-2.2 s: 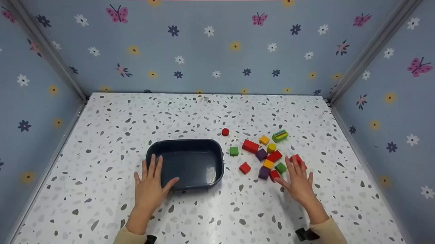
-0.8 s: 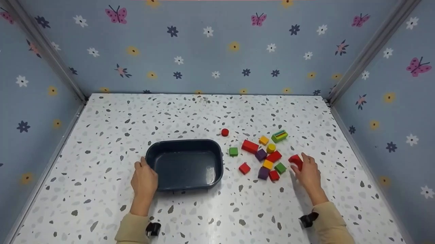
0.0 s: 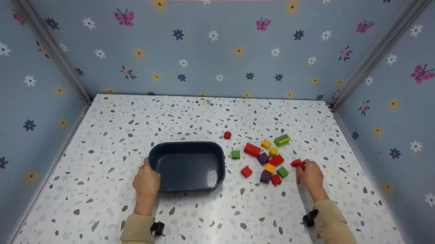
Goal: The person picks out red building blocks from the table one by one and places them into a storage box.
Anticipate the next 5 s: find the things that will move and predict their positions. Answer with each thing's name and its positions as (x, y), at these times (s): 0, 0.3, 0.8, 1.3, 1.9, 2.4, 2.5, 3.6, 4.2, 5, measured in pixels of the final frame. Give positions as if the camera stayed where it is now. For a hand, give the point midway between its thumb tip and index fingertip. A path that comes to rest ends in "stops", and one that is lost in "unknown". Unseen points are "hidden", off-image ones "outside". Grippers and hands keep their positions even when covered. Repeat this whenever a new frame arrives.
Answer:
red arch block: (298, 164) (298, 164) (298, 163) (290, 160) (267, 162) (240, 164) (236, 165) (204, 171) (199, 179) (199, 179)
right hand: (296, 162) (296, 163) (296, 162) (285, 159) (262, 159) (236, 162) (233, 163) (199, 168) (196, 173) (197, 174)

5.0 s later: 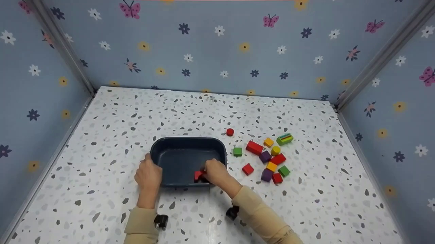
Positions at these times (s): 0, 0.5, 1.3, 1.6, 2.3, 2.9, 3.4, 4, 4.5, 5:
red cube block: (248, 169) (248, 169) (248, 169) (248, 169) (247, 169) (246, 169) (246, 169) (246, 168) (244, 164) (237, 161)
right hand: (198, 169) (198, 167) (214, 162) (226, 163) (240, 163) (239, 163) (240, 164) (241, 163) (238, 160) (231, 158)

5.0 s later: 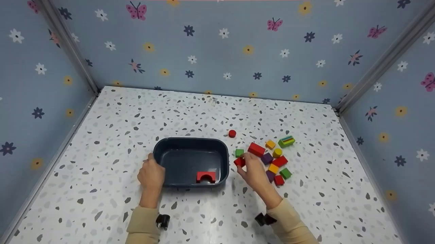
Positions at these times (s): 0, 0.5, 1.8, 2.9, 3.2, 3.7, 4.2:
red cube block: (240, 162) (231, 159) (212, 158) stops
right hand: (234, 159) (225, 156) (207, 154) stops

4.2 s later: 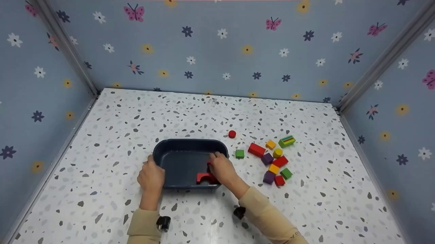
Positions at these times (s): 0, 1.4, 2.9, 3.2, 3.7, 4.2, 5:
right hand: (206, 158) (239, 163) (271, 170) (270, 170) (271, 171) stops

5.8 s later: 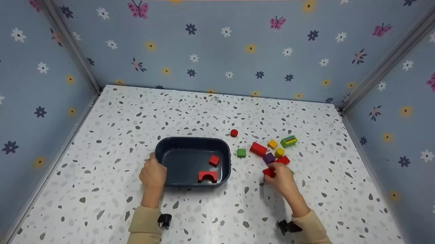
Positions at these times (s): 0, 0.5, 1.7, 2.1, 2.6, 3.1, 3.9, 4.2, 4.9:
red cube block: (268, 172) (257, 165) (221, 158) (212, 158) (205, 158) (201, 162) (199, 165) stops
right hand: (262, 168) (250, 161) (215, 154) (206, 154) (198, 155) (195, 158) (195, 162) (195, 162) (199, 155)

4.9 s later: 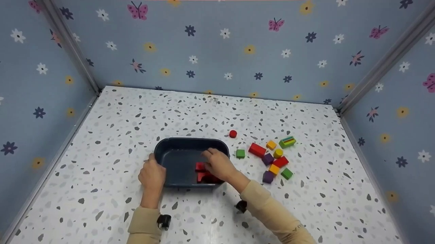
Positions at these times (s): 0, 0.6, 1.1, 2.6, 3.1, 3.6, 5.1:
right hand: (198, 156) (214, 150) (227, 149) (248, 145) (250, 145) (250, 146) (244, 145)

